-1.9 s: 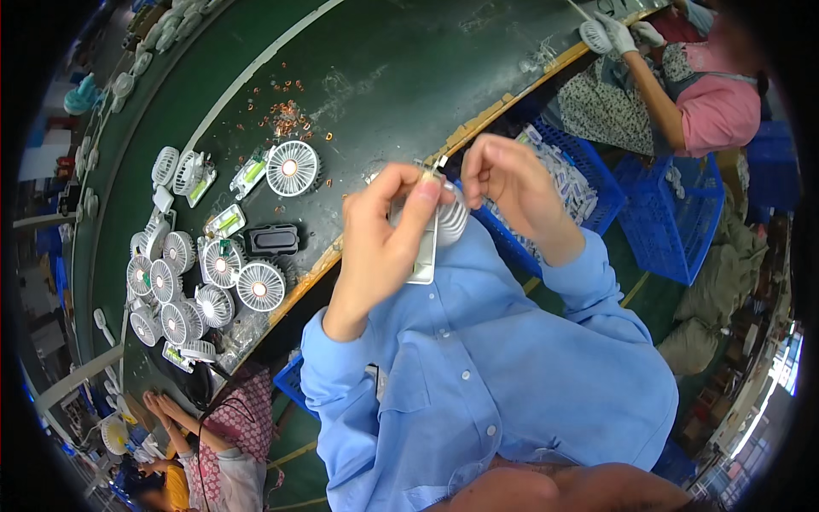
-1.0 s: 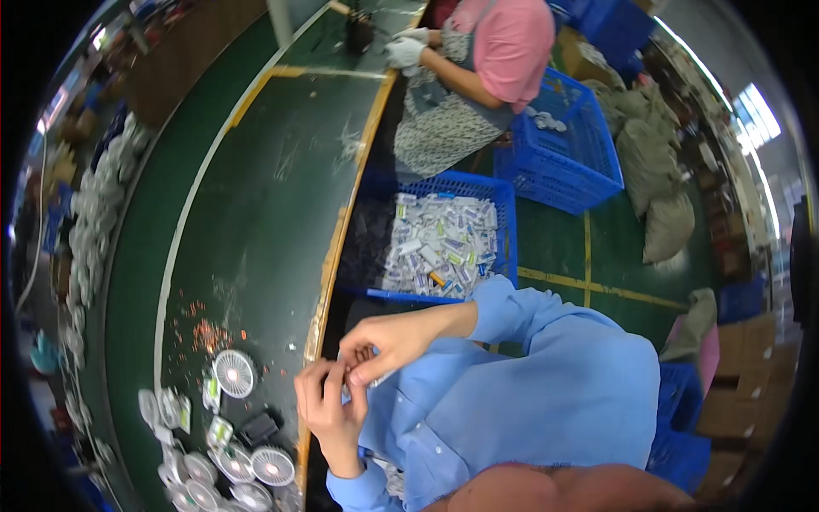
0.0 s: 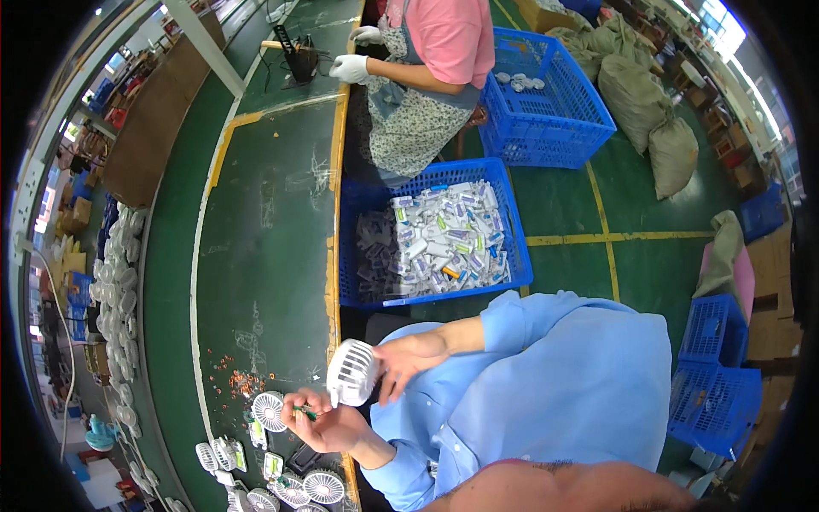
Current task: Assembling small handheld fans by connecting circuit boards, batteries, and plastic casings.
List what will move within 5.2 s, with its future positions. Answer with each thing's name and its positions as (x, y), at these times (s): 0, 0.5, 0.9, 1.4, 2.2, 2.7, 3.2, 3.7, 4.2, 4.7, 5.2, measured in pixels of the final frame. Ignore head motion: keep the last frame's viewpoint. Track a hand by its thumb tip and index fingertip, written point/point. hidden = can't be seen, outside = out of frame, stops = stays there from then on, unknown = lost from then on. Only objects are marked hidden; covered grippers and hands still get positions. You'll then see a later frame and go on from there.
white fan head with circuit board: (352, 372) (353, 356) (309, 358) (291, 224) (263, 173) (263, 173) (263, 173) hidden hidden hidden hidden
white fan head with circuit board: (270, 410) (270, 410) (270, 410) (270, 410) (234, 422) (319, 385) (353, 397) (370, 417) (368, 388) (333, 412) (379, 375)
white battery casing: (257, 433) (257, 433) (257, 433) hidden hidden (400, 340) (399, 379) (419, 362) (425, 358) (436, 265) hidden
left hand: (295, 416)/(284, 403) (365, 373)/(327, 361) (322, 371)/(319, 359) (290, 415)/(237, 414) (258, 434)/(218, 420) (328, 405)/(313, 374) (335, 417)/(333, 395) (390, 389)/(373, 387) (396, 387)/(383, 383) (364, 393)/(355, 386) (321, 401)/(307, 396)
right hand: (371, 349)/(358, 382) (353, 336)/(345, 329) (347, 349)/(321, 319) (304, 215)/(309, 202) (282, 326)/(257, 292) (361, 357)/(346, 355) (372, 372)/(385, 377) (388, 365)/(402, 374) (404, 367)/(424, 372) (433, 272)/(419, 257) (397, 340)/(373, 328)

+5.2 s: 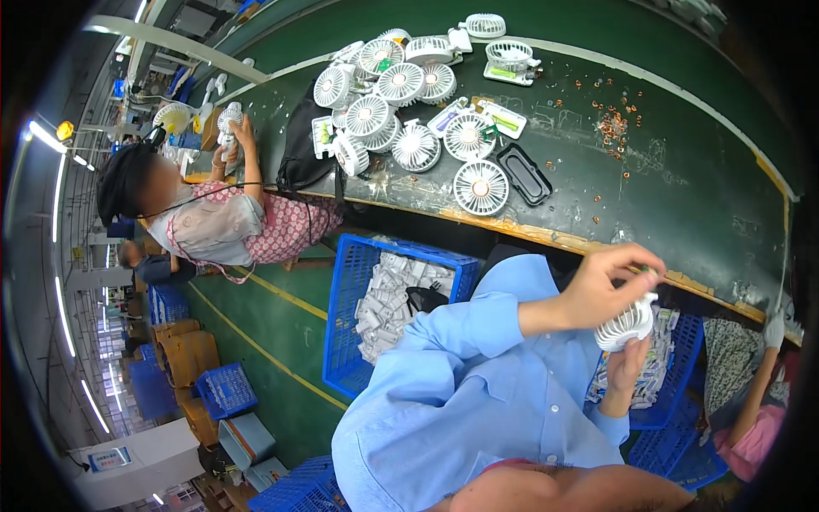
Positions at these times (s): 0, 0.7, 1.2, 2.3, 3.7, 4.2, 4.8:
white fan head with circuit board: (624, 325) (722, 260) (756, 239) (763, 248) (763, 248) (763, 248) hidden
white fan head with circuit board: (481, 187) (482, 185) (455, 125) (630, 267) hidden (643, 329) (739, 274)
white battery casing: (502, 119) (502, 119) (510, 126) (617, 328) (643, 392) hidden hidden
left hand: (650, 281)/(660, 268) (496, 205)/(480, 155) (417, 108)/(451, 95) (606, 210)/(637, 241) (641, 312)/(652, 307) (671, 301)/(680, 288) (447, 109)/(411, 82)
right hand: (634, 342)/(640, 308) (725, 276)/(722, 267) (751, 241)/(753, 245) (652, 311)/(641, 312) (664, 389)/(655, 401) (619, 348)/(652, 299) (733, 282)/(749, 278)

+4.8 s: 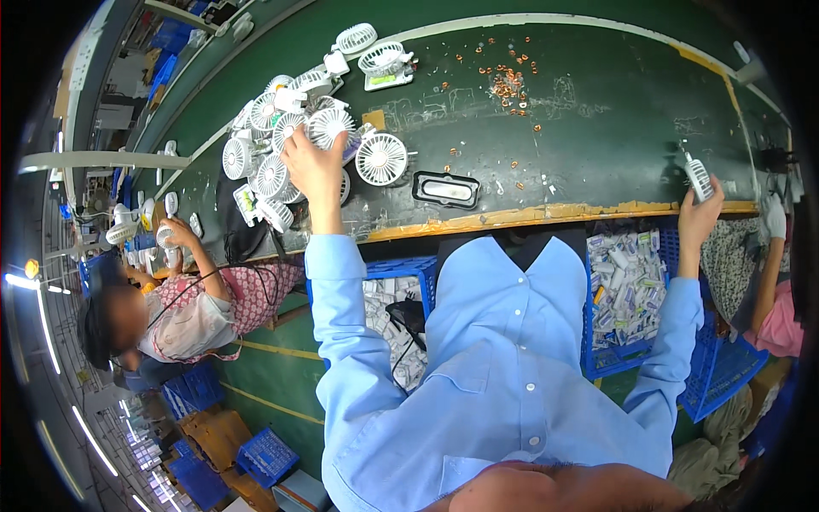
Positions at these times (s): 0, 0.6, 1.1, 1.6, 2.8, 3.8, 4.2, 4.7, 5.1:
white fan head with circuit board: (699, 179) (727, 164) (727, 164) (727, 164) (727, 164) (727, 164) hidden hidden hidden
white fan head with circuit board: (331, 131) (355, 90) (627, 227) (647, 278) (609, 245) (690, 133) (700, 139) stops
white fan head with circuit board: (381, 159) (381, 159) (381, 159) (381, 159) (381, 159) (383, 154) (451, 124) (586, 202) (580, 236)
white battery casing: hidden (418, 78) (609, 279) (608, 336) hidden hidden hidden hidden hidden
white battery casing: hidden hidden (378, 140) (378, 140) (378, 140) (359, 139) (517, 116) (594, 286) (588, 285)
left hand: (343, 138)/(301, 126) (313, 85)/(311, 68) (594, 201)/(588, 171) (598, 302)/(625, 291) (528, 175)/(536, 165) (395, 177)/(371, 134) (427, 156)/(434, 94) (545, 149)/(591, 186) (545, 193)/(586, 223)
right hand: (697, 187)/(713, 177) (684, 149)/(701, 130) (623, 256)/(612, 253) (610, 309)/(597, 320) (594, 273)/(592, 234) (696, 146)/(702, 153) (603, 203)/(629, 164) (576, 258)/(567, 234) (585, 285)/(574, 260)

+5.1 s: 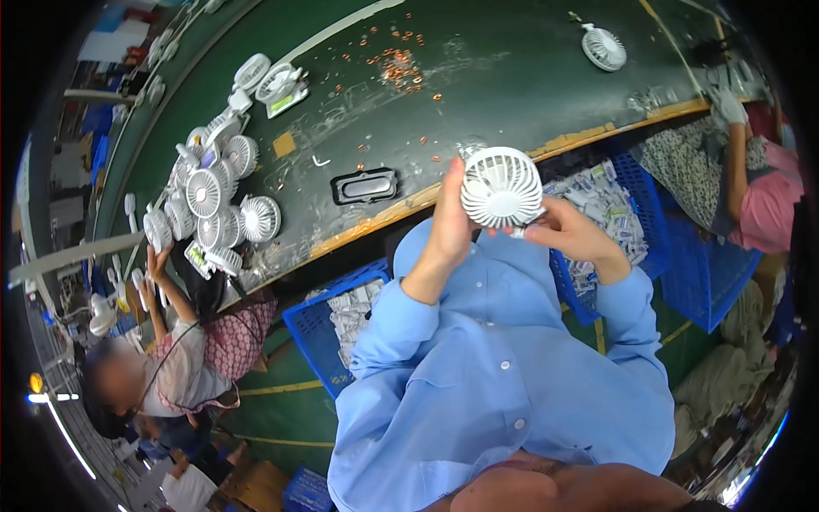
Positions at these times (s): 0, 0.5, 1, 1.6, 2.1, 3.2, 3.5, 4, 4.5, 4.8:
white fan head with circuit board: (500, 187) (482, 198) (458, 193) (526, 221) (533, 233) (591, 304) (611, 303) (567, 254) (600, 235) (604, 240)
white battery casing: (525, 233) (541, 272) (544, 247) (612, 255) (603, 284) (614, 322) hidden hidden hidden hidden
left hand: (449, 157)/(505, 172) (442, 176)/(491, 182) (406, 186)/(459, 171) (486, 212)/(470, 177) (548, 282)/(574, 275) (565, 314)/(571, 306) (569, 281)/(575, 260) (528, 231)/(533, 213) (562, 236)/(554, 175) (567, 260)/(586, 209)
right hand: (527, 234)/(508, 212) (529, 293)/(515, 277) (549, 229)/(528, 246) (617, 230)/(581, 252) (596, 262)/(563, 280) (604, 305)/(601, 308) (591, 277)/(585, 247) (563, 255)/(549, 232) (609, 244)/(610, 219) (613, 251)/(612, 222)

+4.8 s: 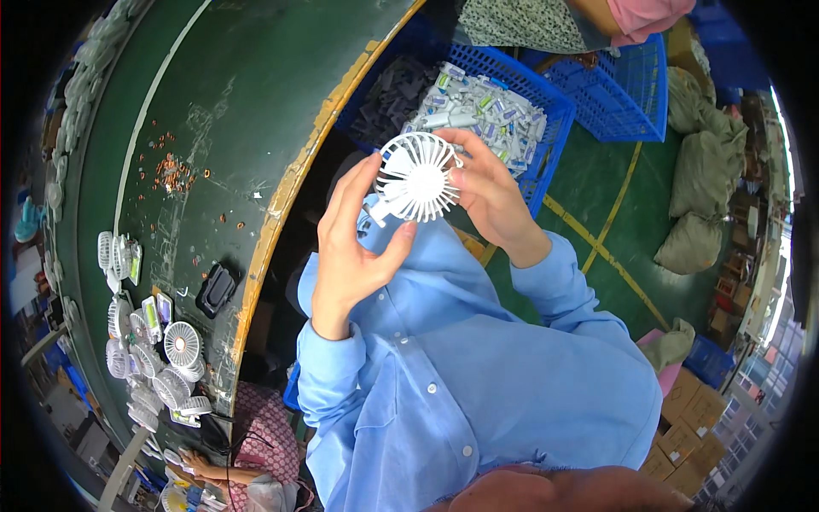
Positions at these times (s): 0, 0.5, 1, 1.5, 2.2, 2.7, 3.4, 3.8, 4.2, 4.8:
white fan head with circuit board: (417, 177) (425, 207) (406, 205) (472, 215) (484, 251) (510, 293) (535, 312) (536, 318) (521, 312) (504, 272)
left hand: (405, 223)/(378, 159) (427, 243)/(399, 189) (379, 232)/(358, 197) (340, 215)/(328, 207) (306, 145)/(302, 144) (281, 102)/(289, 104) (301, 77)/(308, 80) (294, 79)/(301, 82) (266, 102)/(274, 103) (359, 90)/(365, 89)
right hand: (451, 172)/(435, 138) (452, 202)/(435, 174) (422, 209)/(419, 179) (491, 216)/(489, 215) (487, 265)/(491, 264) (518, 301)/(521, 305) (512, 325)/(532, 320) (532, 321)/(545, 330) (527, 319)/(530, 324) (510, 285)/(512, 285)

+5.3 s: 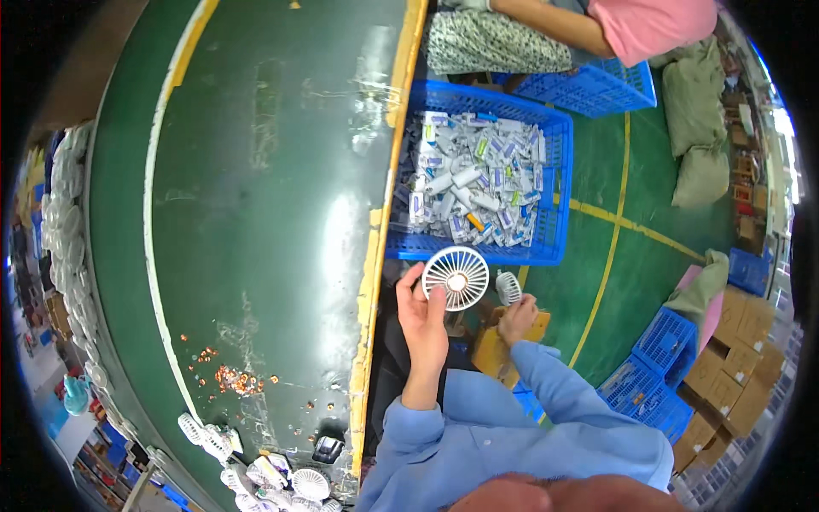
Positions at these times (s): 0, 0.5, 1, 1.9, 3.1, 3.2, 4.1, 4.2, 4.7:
white fan head with circuit board: (508, 288) (472, 260) (389, 336) (464, 320) (444, 371) (446, 373) (460, 401) (463, 397) (446, 384)
round white fan grille: (456, 278) (362, 323) (361, 321) (411, 335) (422, 381) (426, 382) (449, 408) (452, 404) (432, 374)
left hand: (440, 288)/(423, 267) (349, 341)/(330, 316) (339, 326)/(346, 290) (426, 343)/(413, 307) (461, 413)/(396, 359) (461, 406)/(401, 367) (484, 436)/(429, 400) (494, 421)/(428, 391) (476, 380)/(410, 360)
right hand: (517, 301)/(521, 297) (495, 260)/(498, 259) (404, 308)/(375, 306) (484, 285)/(464, 288) (427, 324)/(416, 336) (422, 327)/(413, 342) (436, 354)/(428, 369) (435, 352)/(418, 370) (459, 372)/(449, 362)

